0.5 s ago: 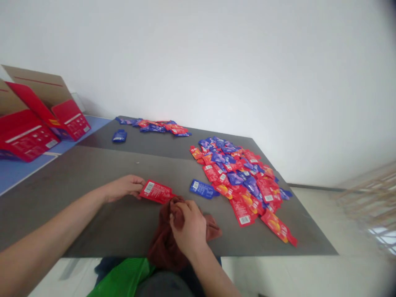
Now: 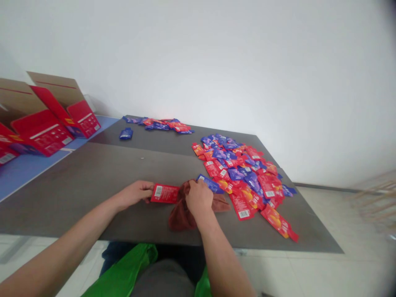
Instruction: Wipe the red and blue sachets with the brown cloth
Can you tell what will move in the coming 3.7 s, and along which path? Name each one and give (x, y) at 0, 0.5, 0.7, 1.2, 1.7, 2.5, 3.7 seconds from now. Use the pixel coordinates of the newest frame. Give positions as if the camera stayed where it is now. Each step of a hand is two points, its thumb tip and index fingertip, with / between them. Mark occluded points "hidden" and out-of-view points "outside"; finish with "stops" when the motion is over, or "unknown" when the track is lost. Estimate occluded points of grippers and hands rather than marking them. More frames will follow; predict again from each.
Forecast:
brown cloth: (187, 208) (186, 207) (160, 215) (157, 214) (158, 215) (185, 207) (159, 214)
left hand: (154, 196)/(157, 199) (153, 197)/(151, 202) stops
right hand: (186, 187)/(187, 187) (187, 185)/(187, 185) (166, 192)/(166, 190) (166, 189)/(167, 187) (166, 190)/(167, 190) (184, 186)/(184, 186) (166, 192)/(166, 190)

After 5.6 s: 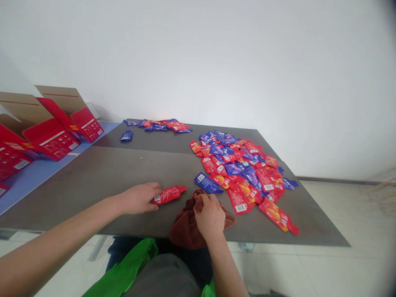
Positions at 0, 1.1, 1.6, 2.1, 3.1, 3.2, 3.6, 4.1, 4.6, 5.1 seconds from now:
brown cloth: (192, 223) (160, 210) (156, 211) (157, 211) (165, 208) (171, 201) (172, 203) (177, 200) (174, 203) (174, 202)
red sachet: (168, 196) (179, 181) (180, 184) (179, 183) (163, 193) (162, 193) (161, 196) (164, 195) (163, 193) (164, 191)
left hand: (157, 209)/(163, 199) (159, 194)/(164, 189) (158, 195)/(162, 191) (159, 193)/(162, 189) (160, 192)/(158, 197) stops
right hand: (199, 202)/(200, 201) (157, 190)/(158, 188) (157, 193)/(159, 190) (156, 192)/(158, 190) (168, 188)/(168, 187) (174, 181)/(174, 182) (172, 185)/(172, 184) (175, 181)/(175, 180) (175, 184)/(176, 183) (173, 185)/(173, 183)

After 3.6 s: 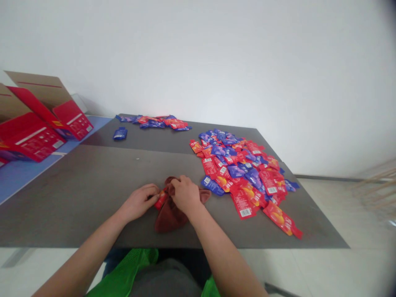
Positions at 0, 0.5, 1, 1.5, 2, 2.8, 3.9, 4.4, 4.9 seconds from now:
brown cloth: (173, 208) (178, 203) (176, 207) (176, 206) (178, 210) (173, 178) (163, 187) (163, 187) (162, 191)
red sachet: (161, 200) (165, 199) (164, 197) (165, 194) (175, 176) (198, 161) stops
right hand: (173, 188)/(173, 187) (176, 184)/(176, 182) (177, 187)/(177, 185) (175, 188)/(174, 185) (172, 188)/(171, 186) (181, 163)/(183, 163) (164, 181)/(161, 183) stops

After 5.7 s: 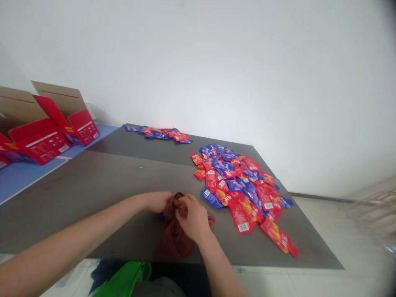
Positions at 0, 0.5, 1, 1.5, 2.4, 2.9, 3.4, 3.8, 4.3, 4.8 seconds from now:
brown cloth: (177, 231) (176, 232) (193, 225) (194, 224) (184, 228) (190, 229) (190, 233) (175, 235) (169, 240) (166, 240)
blue sachet: (162, 216) (165, 209) (176, 213) (174, 212) (173, 210) (175, 212) (175, 213) (169, 210) (166, 208) (170, 212)
left hand: (174, 213)/(178, 216) (173, 213)/(170, 212) (174, 211)/(170, 214) (172, 210)/(168, 213) (171, 210)/(168, 212) (172, 211)/(170, 213) (172, 212)/(171, 213) (170, 212)/(170, 213) (169, 212)/(171, 211) (169, 211)/(171, 210)
right hand: (179, 207)/(176, 203) (182, 207)/(181, 206) (197, 202)/(196, 202) (195, 202)/(195, 202) (192, 209)/(190, 207) (195, 206)/(194, 206) (195, 208)/(194, 208) (183, 208)/(183, 208) (176, 214)/(176, 212) (174, 213)/(173, 212)

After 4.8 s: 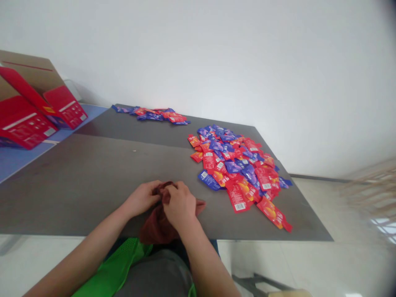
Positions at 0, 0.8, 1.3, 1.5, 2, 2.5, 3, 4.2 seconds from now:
brown cloth: (162, 219) (192, 224) (199, 234) (198, 234) (199, 234) (190, 229) (164, 200) (164, 193)
blue sachet: (164, 194) (171, 199) (160, 194) (159, 193) (154, 193) (153, 186) (153, 183) (150, 186)
left hand: (165, 193)/(167, 192) (166, 196)/(166, 196) (142, 200)/(146, 196) (147, 205)/(153, 196) (144, 194)/(151, 193) (146, 192)/(142, 196) (153, 188)/(153, 191) (150, 187)/(149, 192)
right hand: (169, 195)/(169, 193) (201, 200)/(201, 199) (209, 208)/(207, 207) (208, 208)/(207, 207) (208, 211)/(207, 206) (197, 205)/(195, 199) (170, 179)/(172, 179) (162, 178)/(163, 175)

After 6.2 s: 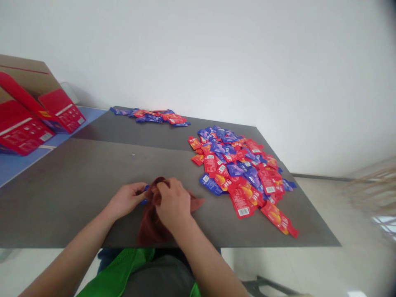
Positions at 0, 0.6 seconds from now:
brown cloth: (155, 217) (150, 224)

